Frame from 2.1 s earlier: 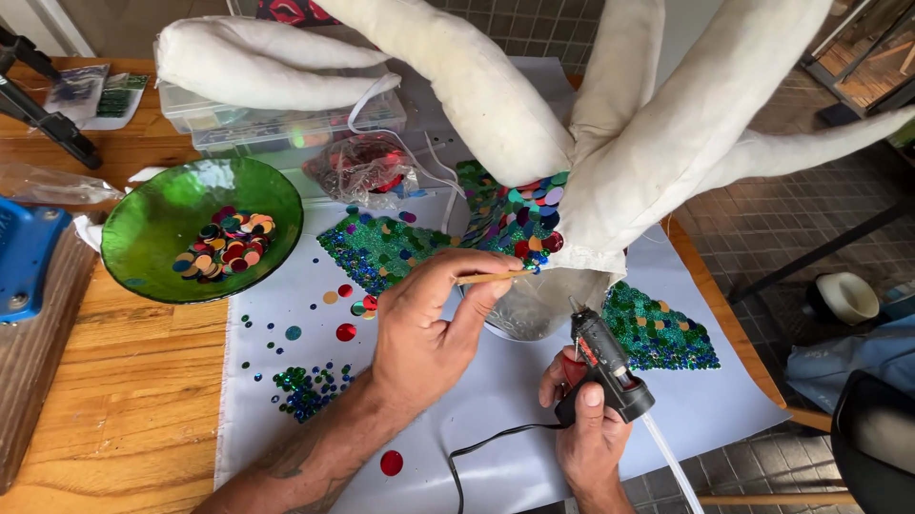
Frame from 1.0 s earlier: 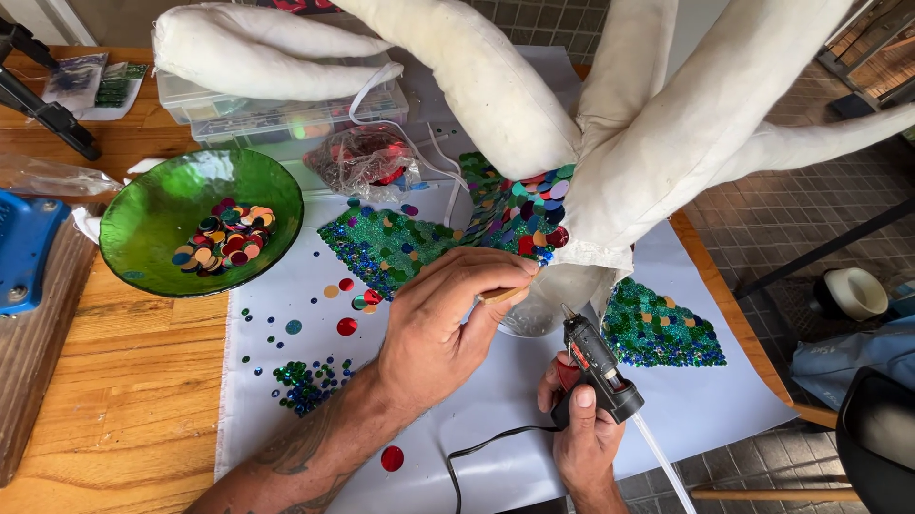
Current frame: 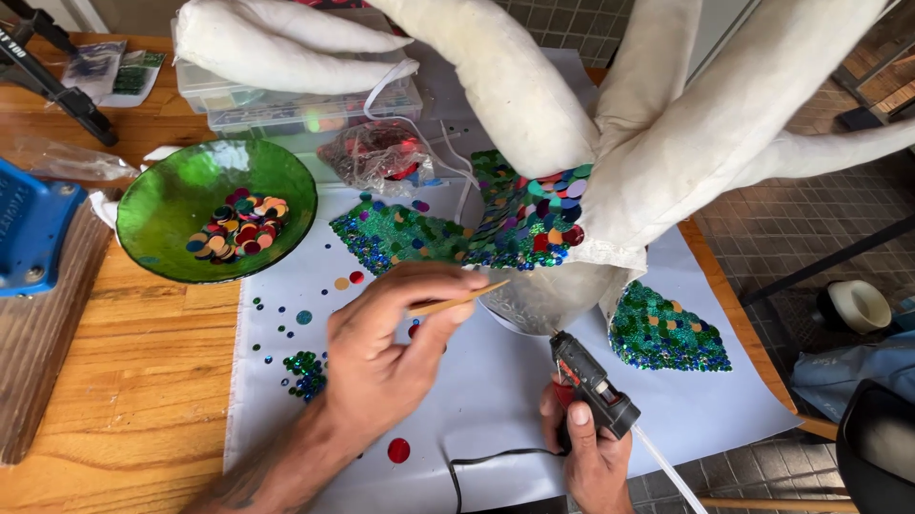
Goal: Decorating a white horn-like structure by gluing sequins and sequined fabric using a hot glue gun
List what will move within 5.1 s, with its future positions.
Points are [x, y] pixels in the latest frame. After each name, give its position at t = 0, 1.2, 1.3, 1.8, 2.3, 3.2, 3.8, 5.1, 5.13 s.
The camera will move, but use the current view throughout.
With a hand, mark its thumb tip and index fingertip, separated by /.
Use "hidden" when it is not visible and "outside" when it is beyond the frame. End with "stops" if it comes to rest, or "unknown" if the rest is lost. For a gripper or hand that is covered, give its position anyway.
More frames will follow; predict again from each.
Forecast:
black hot glue gun: [590, 384] [576, 345] [577, 345] [580, 345] [578, 356] [554, 380] [550, 382] stops
thin wooden stick: [460, 298] [365, 352] [363, 353] [364, 352] [358, 344] [334, 341] [335, 334] [486, 257] [485, 256]
left hand: [466, 304]/[469, 293] [369, 355]/[371, 345] [369, 356]/[370, 346] [369, 356]/[370, 347] [361, 349]/[363, 337] [340, 349]/[341, 346] [345, 340]/[341, 341] [492, 261]/[498, 252] [492, 261]/[499, 251]
right hand: [579, 408]/[557, 376] [550, 363]/[562, 339] [550, 364]/[562, 340] [552, 363]/[562, 345] [554, 372]/[558, 351] [542, 400]/[523, 387] [539, 401]/[519, 386] [533, 403]/[518, 378] [533, 403]/[518, 378]

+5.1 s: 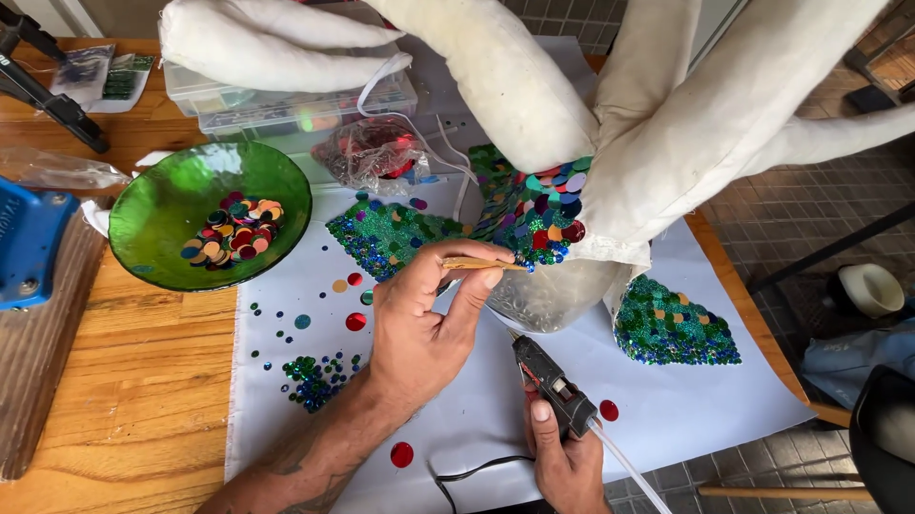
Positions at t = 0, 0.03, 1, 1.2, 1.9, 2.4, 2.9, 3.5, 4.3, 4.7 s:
black hot glue gun: [552, 384] [551, 384] [551, 383] [551, 384] [554, 386] [552, 384] [552, 386] [627, 349] [621, 338] [621, 339]
thin wooden stick: [483, 264] [483, 264] [498, 263] [499, 264] [498, 265] [493, 274] [467, 282] [427, 416] [412, 409] [409, 410]
left hand: [490, 269]/[496, 258] [490, 269]/[497, 258] [503, 268]/[511, 257] [503, 270]/[510, 256] [502, 269]/[509, 257] [499, 277]/[501, 263] [473, 291]/[471, 275] [431, 416]/[434, 404] [415, 410]/[416, 397] [413, 413]/[412, 398]
right hand: [539, 406]/[523, 381] [539, 406]/[523, 381] [539, 406]/[526, 381] [539, 405]/[523, 380] [541, 406]/[524, 381] [540, 406]/[524, 380] [541, 407]/[528, 380] [614, 379]/[597, 352] [602, 359]/[592, 346] [601, 362]/[594, 345]

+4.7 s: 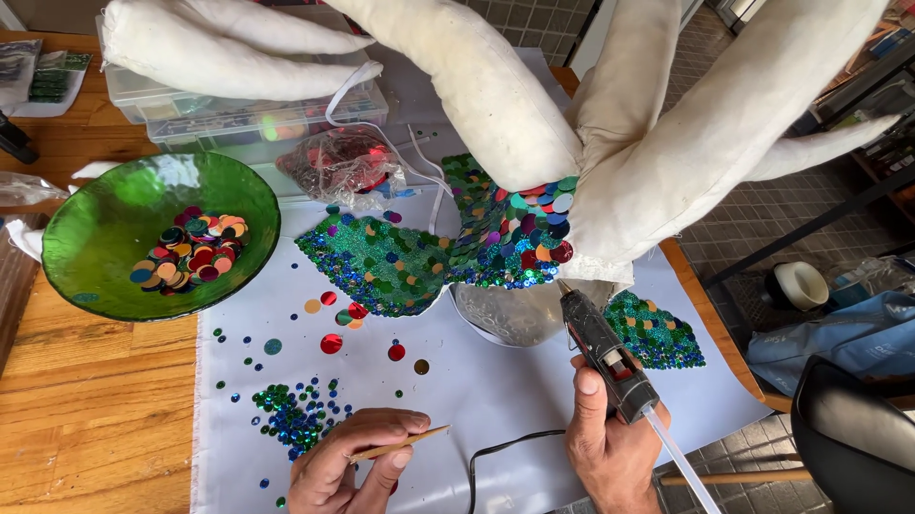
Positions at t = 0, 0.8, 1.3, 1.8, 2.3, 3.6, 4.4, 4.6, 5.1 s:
black hot glue gun: [606, 354] [556, 396] [551, 397] [547, 398] stops
thin wooden stick: [400, 443] [369, 382] [376, 368] [458, 322] [527, 280] [534, 290] [530, 297] [532, 281] [532, 284]
left hand: [404, 446]/[403, 430] [377, 392]/[381, 381] [386, 378]/[385, 382] [461, 327]/[469, 314] [533, 284]/[540, 273] [544, 292]/[551, 282] [541, 298]/[547, 287] [538, 285]/[547, 271] [538, 286]/[545, 275]
right hand: [589, 379]/[579, 360] [556, 416]/[531, 404] [550, 418]/[520, 407] [545, 420]/[517, 404] stops

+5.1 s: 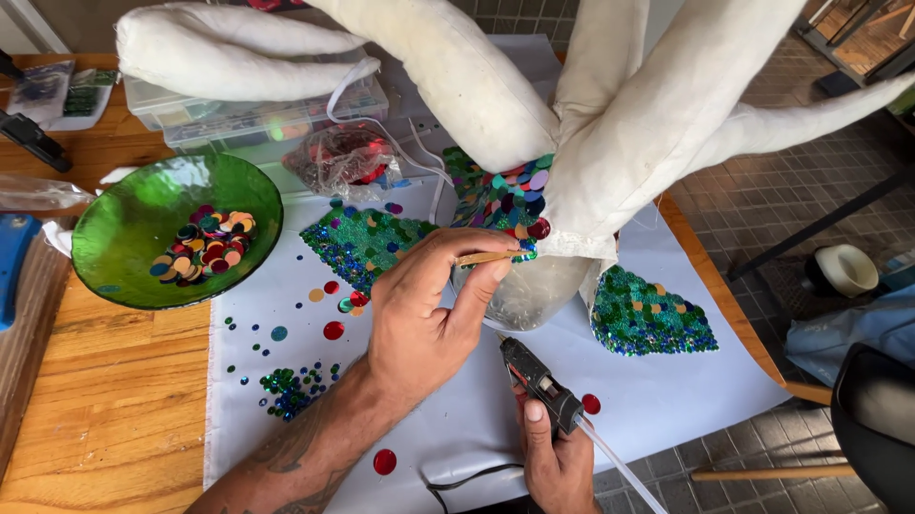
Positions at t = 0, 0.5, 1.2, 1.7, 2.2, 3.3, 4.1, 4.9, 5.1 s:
thin wooden stick: [492, 257] [492, 255] [493, 245] [495, 244] [484, 245] [311, 366] [304, 365] [295, 365] [290, 365]
left hand: [498, 258]/[505, 247] [501, 257]/[506, 247] [498, 247]/[506, 232] [501, 247]/[509, 234] [492, 248]/[497, 232] [325, 375]/[329, 364] [311, 372]/[317, 361] [302, 372]/[308, 362] [297, 370]/[306, 360]

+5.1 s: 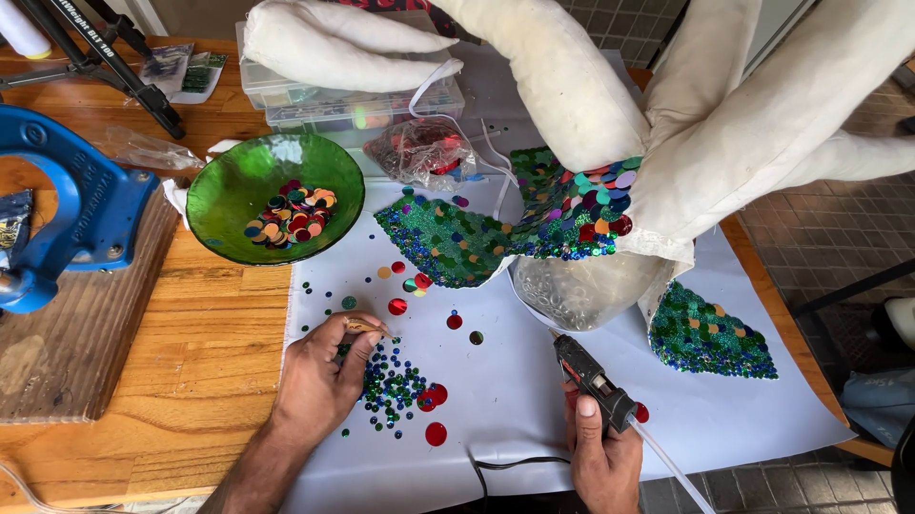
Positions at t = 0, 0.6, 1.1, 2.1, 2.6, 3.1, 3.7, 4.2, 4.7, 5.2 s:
black hot glue gun: [593, 381] [699, 325] [679, 310] [684, 321] [688, 328] outside outside outside outside outside
thin wooden stick: [365, 327] [475, 250] [558, 217] [596, 234] [602, 240] [580, 137] [550, 55] [567, 27] [545, 67] [538, 57]
white horned headpiece with sequins: [656, 177] [656, 177] [656, 177] [656, 177] [656, 177] [656, 177] [663, 161] [682, 168] [673, 169] [661, 158]
left hand: [371, 332]/[378, 325] [484, 257]/[492, 243] [564, 222]/[569, 212] [605, 232]/[612, 229] [609, 236]/[618, 232] [582, 145]/[586, 134] [542, 61]/[543, 45] [554, 42]/[556, 21] [535, 79]/[538, 57] [532, 70]/[529, 49]
right hand: [589, 401]/[569, 383] [692, 349]/[648, 340] [670, 326]/[636, 336] [674, 342]/[642, 330] [678, 350]/[644, 333] outside/[876, 134] outside/[898, 106] outside outside/[866, 121] [857, 121]/[798, 109]

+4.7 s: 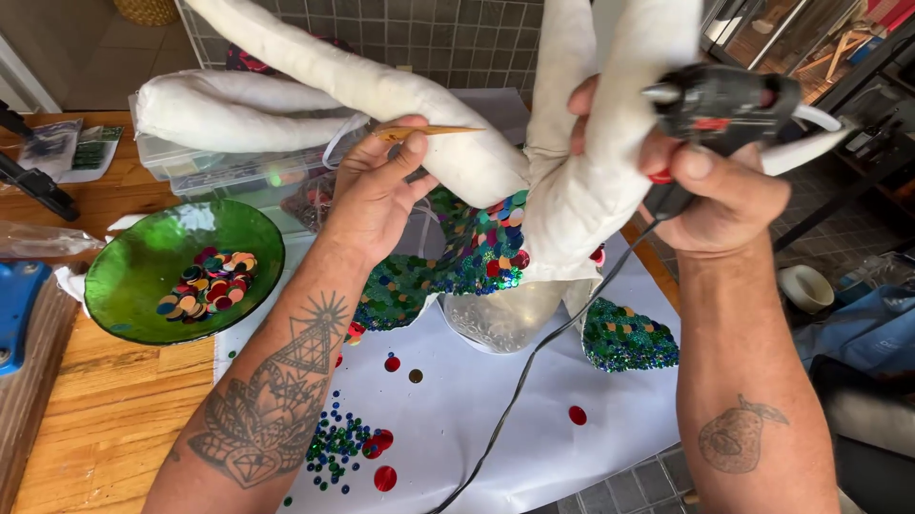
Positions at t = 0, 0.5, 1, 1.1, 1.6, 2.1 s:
black hot glue gun: [718, 111] [674, 115] [735, 172] [713, 203] [686, 212] [724, 270]
thin wooden stick: [426, 131] [420, 123] [409, 162] [410, 171] [399, 177] [390, 243]
white horned headpiece with sequins: [540, 210] [532, 201] [536, 238] [530, 240] [522, 230] [523, 235]
left hand: [419, 142]/[419, 123] [416, 134]/[411, 115] [398, 177]/[398, 155] [398, 185]/[398, 163] [388, 191]/[385, 173] [375, 254]/[386, 234]
right hand: [688, 170]/[648, 171] [644, 170]/[610, 161] [702, 231]/[654, 223] [691, 258]/[646, 248] [669, 256]/[634, 215] [685, 306]/[648, 198]

